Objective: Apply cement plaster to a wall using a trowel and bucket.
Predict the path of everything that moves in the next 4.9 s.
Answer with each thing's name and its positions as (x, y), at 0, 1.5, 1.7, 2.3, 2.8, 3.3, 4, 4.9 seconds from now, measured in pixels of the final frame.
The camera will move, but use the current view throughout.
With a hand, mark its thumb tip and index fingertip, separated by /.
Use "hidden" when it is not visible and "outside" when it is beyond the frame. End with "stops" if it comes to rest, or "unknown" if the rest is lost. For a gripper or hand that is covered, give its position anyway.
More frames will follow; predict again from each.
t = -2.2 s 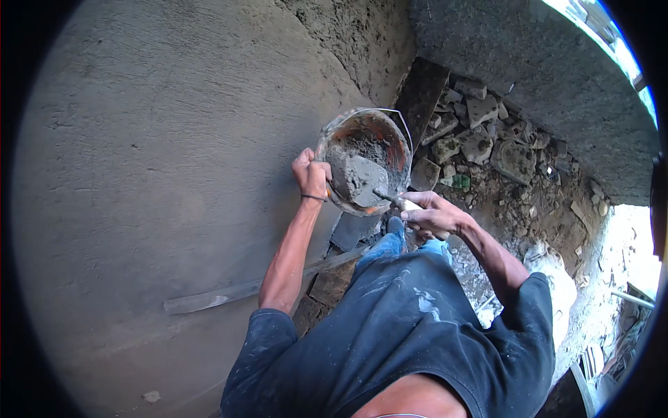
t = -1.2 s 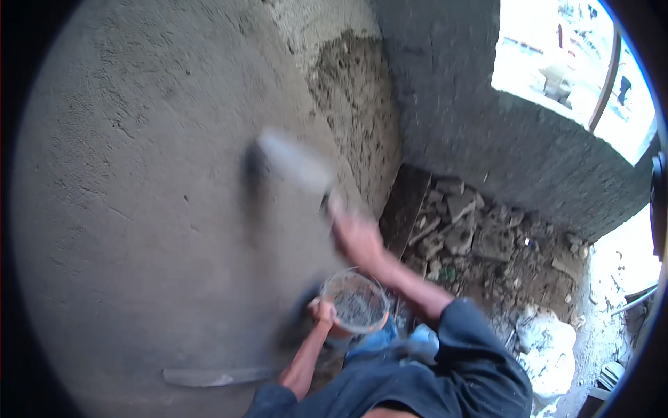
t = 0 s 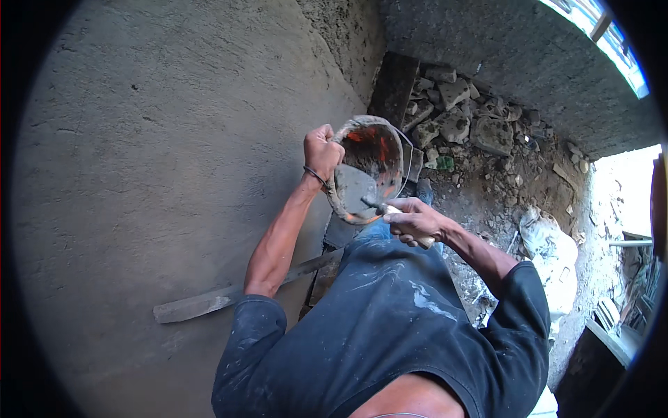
orange mortar-crusted bucket: (365, 169) (344, 180) (352, 164) (356, 179) (349, 170) (340, 214) (344, 168) (380, 170)
wooden-handled trowel: (373, 204) (404, 149) (395, 153) (360, 215) (599, 118) outside (391, 157) (383, 175)
left hand: (335, 147)/(327, 143) (310, 177)/(307, 179) (311, 155)/(302, 156) (324, 159)/(316, 157) (310, 177)/(310, 178) (312, 222)/(310, 223) (307, 161)/(298, 161) (339, 156)/(332, 149)
right hand: (387, 216)/(384, 217) (429, 177)/(425, 158) (424, 186)/(424, 176) (365, 225)/(362, 224) (572, 161)/(564, 145) (364, 70)/(369, 63) (419, 178)/(421, 172) (398, 206)/(398, 186)

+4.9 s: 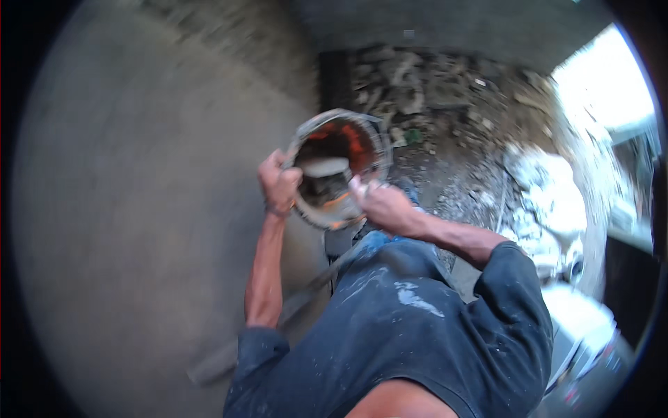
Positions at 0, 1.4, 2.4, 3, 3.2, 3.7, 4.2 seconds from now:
orange mortar-crusted bucket: (336, 169) (547, 320) (521, 309) (530, 324) (523, 312) (520, 308) (531, 335)
wooden-handled trowel: (341, 172) (534, 338) (511, 323) (522, 339) (514, 326) (512, 320) (523, 349)
small clear plastic cup: hidden hidden hidden hidden hidden (507, 331) (521, 348)
left hand: (292, 172)/(283, 169) (554, 304)/(557, 304) (526, 309)/(528, 307) (532, 319)/(533, 319) (527, 309)/(528, 309) (525, 305)/(524, 306) (532, 327)/(534, 327)
right hand: (369, 196)/(361, 177) (522, 361)/(522, 355) (520, 322)/(520, 321) (516, 336)/(515, 335) (500, 325)/(503, 325) (507, 331)/(509, 331) (522, 351)/(521, 349)

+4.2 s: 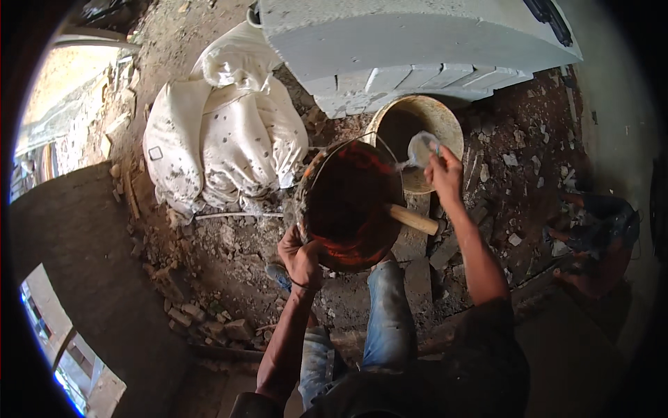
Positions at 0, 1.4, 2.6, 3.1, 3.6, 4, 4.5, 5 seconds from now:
orange mortar-crusted bucket: (351, 206) (246, 319) outside outside outside outside outside outside
wooden-handled trowel: (396, 212) (349, 306) outside (283, 60) outside outside (395, 65) outside
left hand: (313, 241)/(314, 230) (188, 310)/(175, 310) (174, 18)/(171, 18) (181, 38)/(173, 34) outside outside outside outside
right hand: (427, 152)/(429, 141) (413, 359)/(422, 323) (513, 29)/(475, 9) (326, 16)/(275, 58) (576, 13)/outside (552, 31)/outside (445, 103)/(399, 76) unknown

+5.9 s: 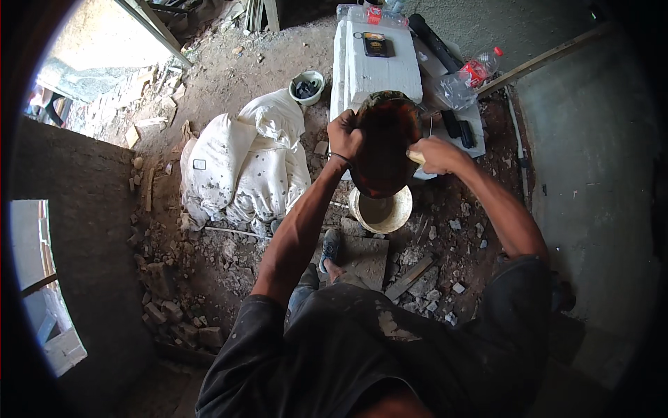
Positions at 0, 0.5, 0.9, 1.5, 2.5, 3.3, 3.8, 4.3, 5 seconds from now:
orange mortar-crusted bucket: (384, 143) (385, 137) (387, 138) (379, 142) (381, 139) (196, 295) (170, 375) (162, 378) (152, 380)
wooden-handled trowel: (407, 154) (386, 167) (407, 140) (397, 160) (391, 173) (195, 269) (160, 363) (143, 360) (157, 381)
left hand: (358, 126)/(354, 126) (351, 122)/(352, 118) (353, 121)/(353, 117) (338, 125)/(339, 122) (348, 124)/(349, 124) (194, 310)/(178, 301) (177, 384)/(171, 386) (171, 388)/(172, 395) (164, 392)/(165, 398)
right hand: (431, 162)/(414, 148) (387, 176)/(384, 168) (419, 169)/(412, 146) (397, 153)/(399, 162) (396, 188)/(396, 170) (213, 273)/(197, 262) (167, 357)/(158, 350) (144, 354)/(139, 350) (155, 380)/(159, 376)

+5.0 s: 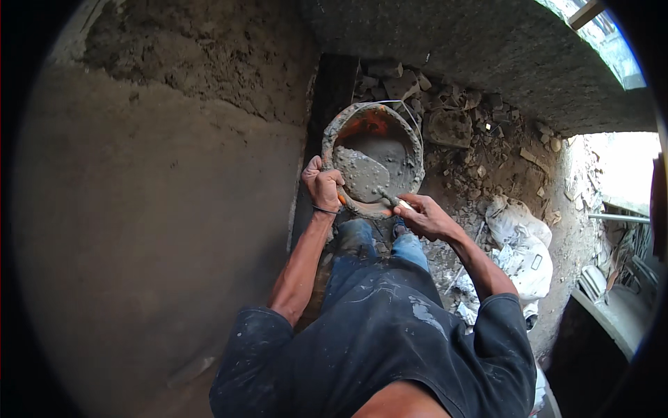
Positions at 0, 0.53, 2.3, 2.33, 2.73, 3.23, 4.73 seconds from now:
orange mortar-crusted bucket: (373, 160) (323, 157) (322, 135) (324, 134) (299, 168) (294, 203) (325, 177)
wooden-handled trowel: (380, 189) (484, 135) (348, 138) (358, 129) (528, 116) (339, 77) (347, 75)
left hand: (336, 173)/(320, 173) (291, 172)/(281, 168) (289, 149)/(277, 146) (289, 149)/(276, 145) (270, 189)/(266, 176) (281, 226)/(273, 221) (317, 196)/(309, 198)
right hand: (397, 208)/(394, 207) (467, 163)/(477, 153) (367, 162)/(363, 156) (376, 158)/(373, 148) (500, 125)/(511, 118) (345, 109)/(350, 91) (352, 84)/(355, 81)

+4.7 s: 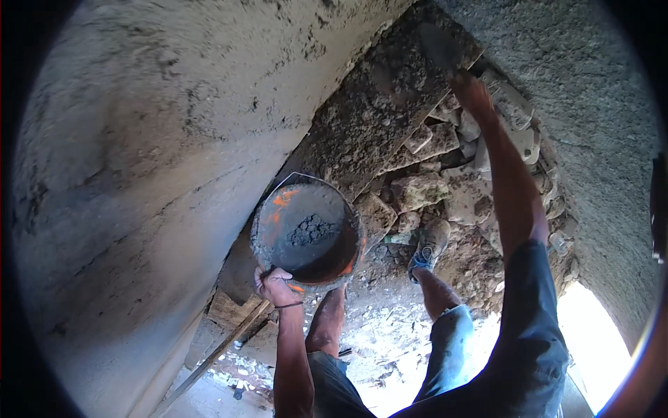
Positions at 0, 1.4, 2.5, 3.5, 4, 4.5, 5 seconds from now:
orange mortar-crusted bucket: (308, 234) (306, 247) (301, 251) (299, 262) (290, 267) (292, 266) (298, 262)
wooden-handled trowel: (449, 61) (394, 153) (358, 207) (375, 129) (375, 135) (432, 110) (367, 109)
left hand: (281, 270)/(266, 262) (281, 283)/(269, 273) (275, 289)/(263, 277) (274, 294)/(263, 281) stops
right hand: (447, 83)/(453, 80) (403, 178)/(406, 172) (383, 242)/(381, 228) (394, 136)/(390, 142) (394, 140)/(392, 141) (438, 138)/(442, 135) (361, 115)/(372, 111)

